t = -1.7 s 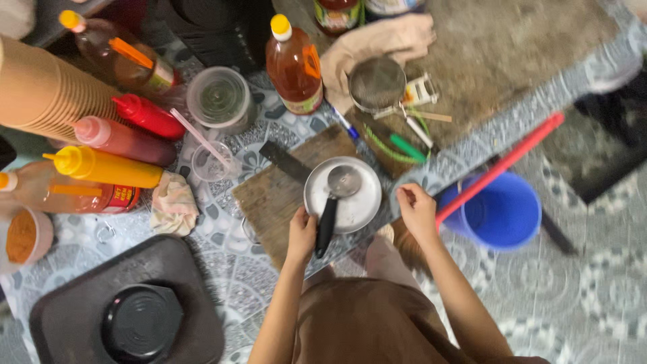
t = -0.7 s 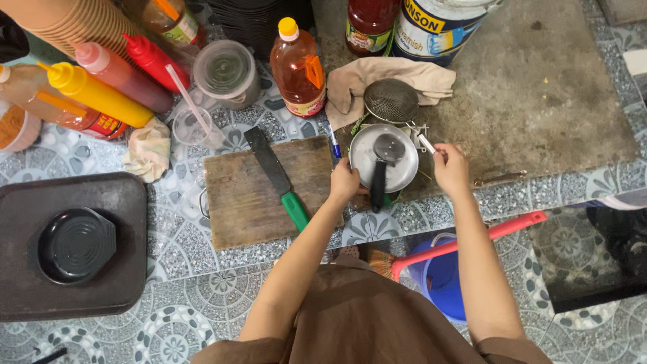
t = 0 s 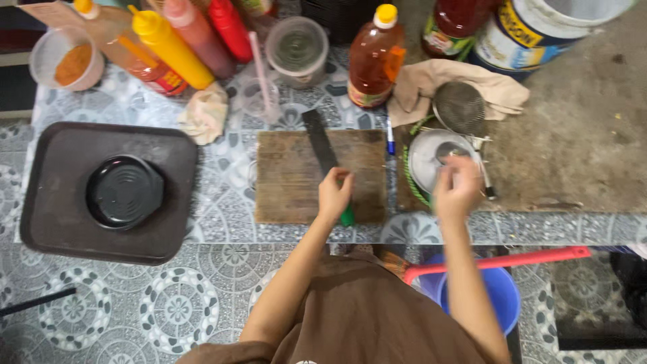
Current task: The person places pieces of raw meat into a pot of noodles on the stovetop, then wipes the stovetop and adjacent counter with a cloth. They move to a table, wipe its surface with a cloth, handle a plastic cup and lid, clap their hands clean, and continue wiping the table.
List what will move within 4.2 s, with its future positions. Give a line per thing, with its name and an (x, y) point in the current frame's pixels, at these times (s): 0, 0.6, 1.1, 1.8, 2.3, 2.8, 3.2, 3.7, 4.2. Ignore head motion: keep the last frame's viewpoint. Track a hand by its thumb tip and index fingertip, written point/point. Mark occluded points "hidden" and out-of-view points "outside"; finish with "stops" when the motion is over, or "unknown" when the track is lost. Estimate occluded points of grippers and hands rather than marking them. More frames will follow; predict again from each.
green-handled knife: (328, 164) (338, 171) (481, 179) (334, 178) (340, 202) (350, 218) (483, 225) (614, 205) (617, 171)
wooden cutting board: (319, 176) (319, 176) (319, 176) (318, 178) (330, 200) (341, 211) (464, 209) (582, 189) (574, 184)
left hand: (353, 169)/(347, 166) (350, 200)/(346, 201) (427, 215)/(427, 212) (274, 193)/(251, 186) (275, 194)/(263, 206) (253, 206)/(249, 205) (376, 160)/(362, 154) (519, 196)/(517, 165) (510, 245)/(511, 241)
right hand: (446, 167)/(447, 161) (352, 208)/(367, 196) (455, 241)/(484, 236) (357, 200)/(378, 188) (391, 208)/(398, 218) (418, 254)/(420, 248) (527, 288)/(524, 274) (591, 261)/(590, 254) (574, 234)/(575, 229)

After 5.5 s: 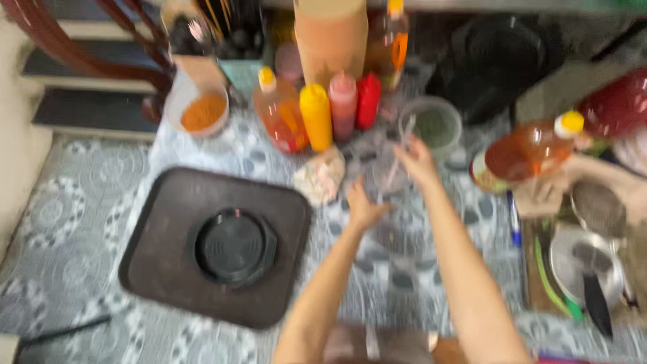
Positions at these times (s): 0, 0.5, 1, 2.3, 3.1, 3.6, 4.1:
clear plastic cup: (389, 174) (433, 184) (577, 242) hidden hidden hidden hidden
pale pink drinking straw: (401, 150) (533, 180) outside outside hidden hidden outside
left hand: (398, 201)/(361, 164) (443, 206)/(420, 161) (578, 261)/(552, 195) unknown
right hand: (392, 140)/(402, 128) (524, 177)/(520, 172) outside outside unknown

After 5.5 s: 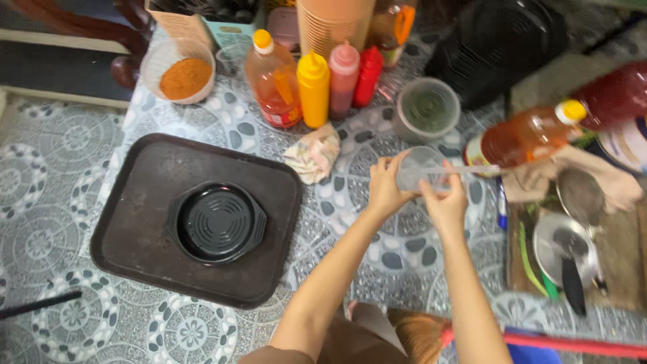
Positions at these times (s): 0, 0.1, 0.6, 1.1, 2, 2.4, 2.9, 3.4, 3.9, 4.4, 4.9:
clear plastic cup: (421, 171) (415, 164) (404, 141) stops
pale pink drinking straw: (460, 170) (451, 162) (429, 143) stops
small white patterned cloth: (313, 154) (313, 154) (310, 141) (354, 126) (370, 223) (443, 202) (376, 202) (440, 212) (376, 232) (336, 268) (454, 218)
clear plastic straw wrapper: hidden hidden hidden (302, 250) (302, 250) (304, 257) (308, 265) (298, 315) (284, 352) (281, 354) (327, 306)
left hand: (422, 193)/(407, 149) (416, 188)/(402, 145) (325, 155)/(320, 130) (373, 146)/(380, 128) (357, 243)/(349, 223) (339, 254)/(322, 240) (314, 285)/(311, 284) (309, 334)/(307, 333) (299, 359)/(295, 362) (297, 360)/(296, 363) (330, 305)/(327, 307)
right hand: (424, 183)/(445, 161) (418, 180)/(439, 157) (420, 163)/(430, 156) (410, 219)/(413, 208) (365, 234)/(355, 218) (453, 216)/(454, 195) (354, 220)/(360, 195) (412, 210)/(427, 188) (355, 218)/(375, 198) (345, 268)/(336, 250) (435, 222)/(453, 203)

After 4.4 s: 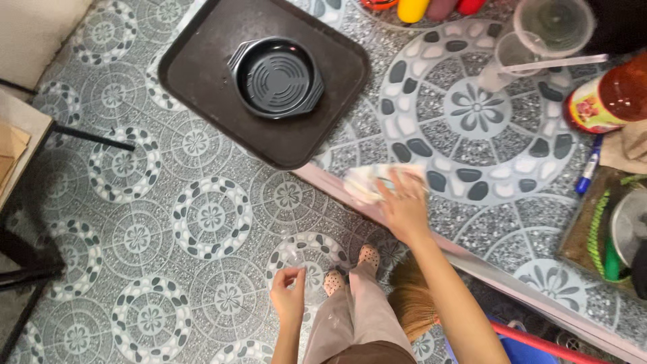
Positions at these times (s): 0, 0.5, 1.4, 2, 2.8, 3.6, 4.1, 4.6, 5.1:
small white patterned cloth: (382, 182) (527, 191) (519, 123) (543, 161) (516, 133) (558, 125) (483, 234) (485, 151) (532, 216)
clear plastic straw wrapper: (290, 258) (350, 232) (341, 239) (356, 245) (378, 254) (381, 249) (381, 245) (383, 264) (382, 258)
left hand: (303, 268)/(301, 271) (354, 231)/(350, 231) (346, 238)/(342, 239) (386, 184)/(381, 184) (375, 194)/(370, 194) (378, 191)/(373, 191) (379, 188)/(374, 188) (381, 186)/(376, 185) (384, 190)/(378, 190)
right hand: (382, 204)/(380, 182) (500, 195)/(530, 181) (493, 137)/(509, 109) (523, 161)/(557, 152) (497, 141)/(499, 119) (523, 120)/(554, 104) (458, 240)/(475, 215) (455, 158)/(474, 135) (498, 214)/(527, 195)

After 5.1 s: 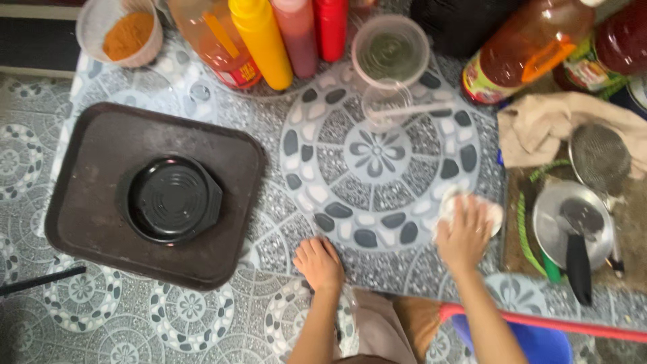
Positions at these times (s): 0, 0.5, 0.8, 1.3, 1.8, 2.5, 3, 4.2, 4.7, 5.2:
small white patterned cloth: (469, 213) (430, 115) (389, 189) (322, 171) (258, 213) (420, 234) (312, 278) (527, 317) (621, 334) (573, 333)
clear plastic straw wrapper: (348, 308) (350, 296) (350, 289) (348, 275) (260, 280) (246, 301) (278, 294) (385, 343) (409, 355) (370, 347)
left hand: (326, 239)/(320, 240) (327, 239)/(323, 241) (328, 233)/(323, 233) (325, 228)/(321, 229) (267, 293)/(267, 292) (246, 310)/(247, 309) (279, 303)/(280, 303) (378, 279)/(377, 281) (412, 292)/(410, 294) (364, 288)/(363, 289)
right hand: (439, 220)/(458, 194) (415, 133)/(422, 104) (381, 211)/(383, 181) (328, 181)/(325, 153) (288, 209)/(279, 184) (407, 205)/(434, 188) (316, 264)/(313, 238) (470, 301)/(477, 273) (547, 309)/(564, 286) (507, 296)/(540, 282)

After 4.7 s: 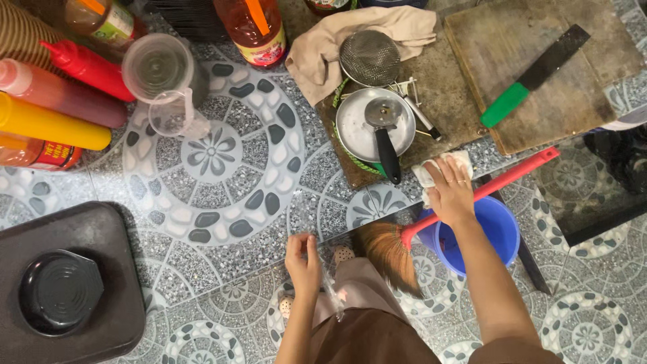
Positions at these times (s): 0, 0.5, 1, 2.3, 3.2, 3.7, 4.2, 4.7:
small white patterned cloth: (443, 173) (409, 194) (194, 229) (220, 332) hidden hidden hidden hidden
clear plastic straw wrapper: (332, 288) (300, 302) (204, 287) outside outside outside outside outside
left hand: (310, 237)/(311, 239) (272, 257)/(274, 258) (205, 295)/(211, 295) outside outside outside outside outside
right hand: (429, 185)/(429, 160) (396, 194)/(408, 167) (235, 213)/(226, 188) outside outside outside outside outside

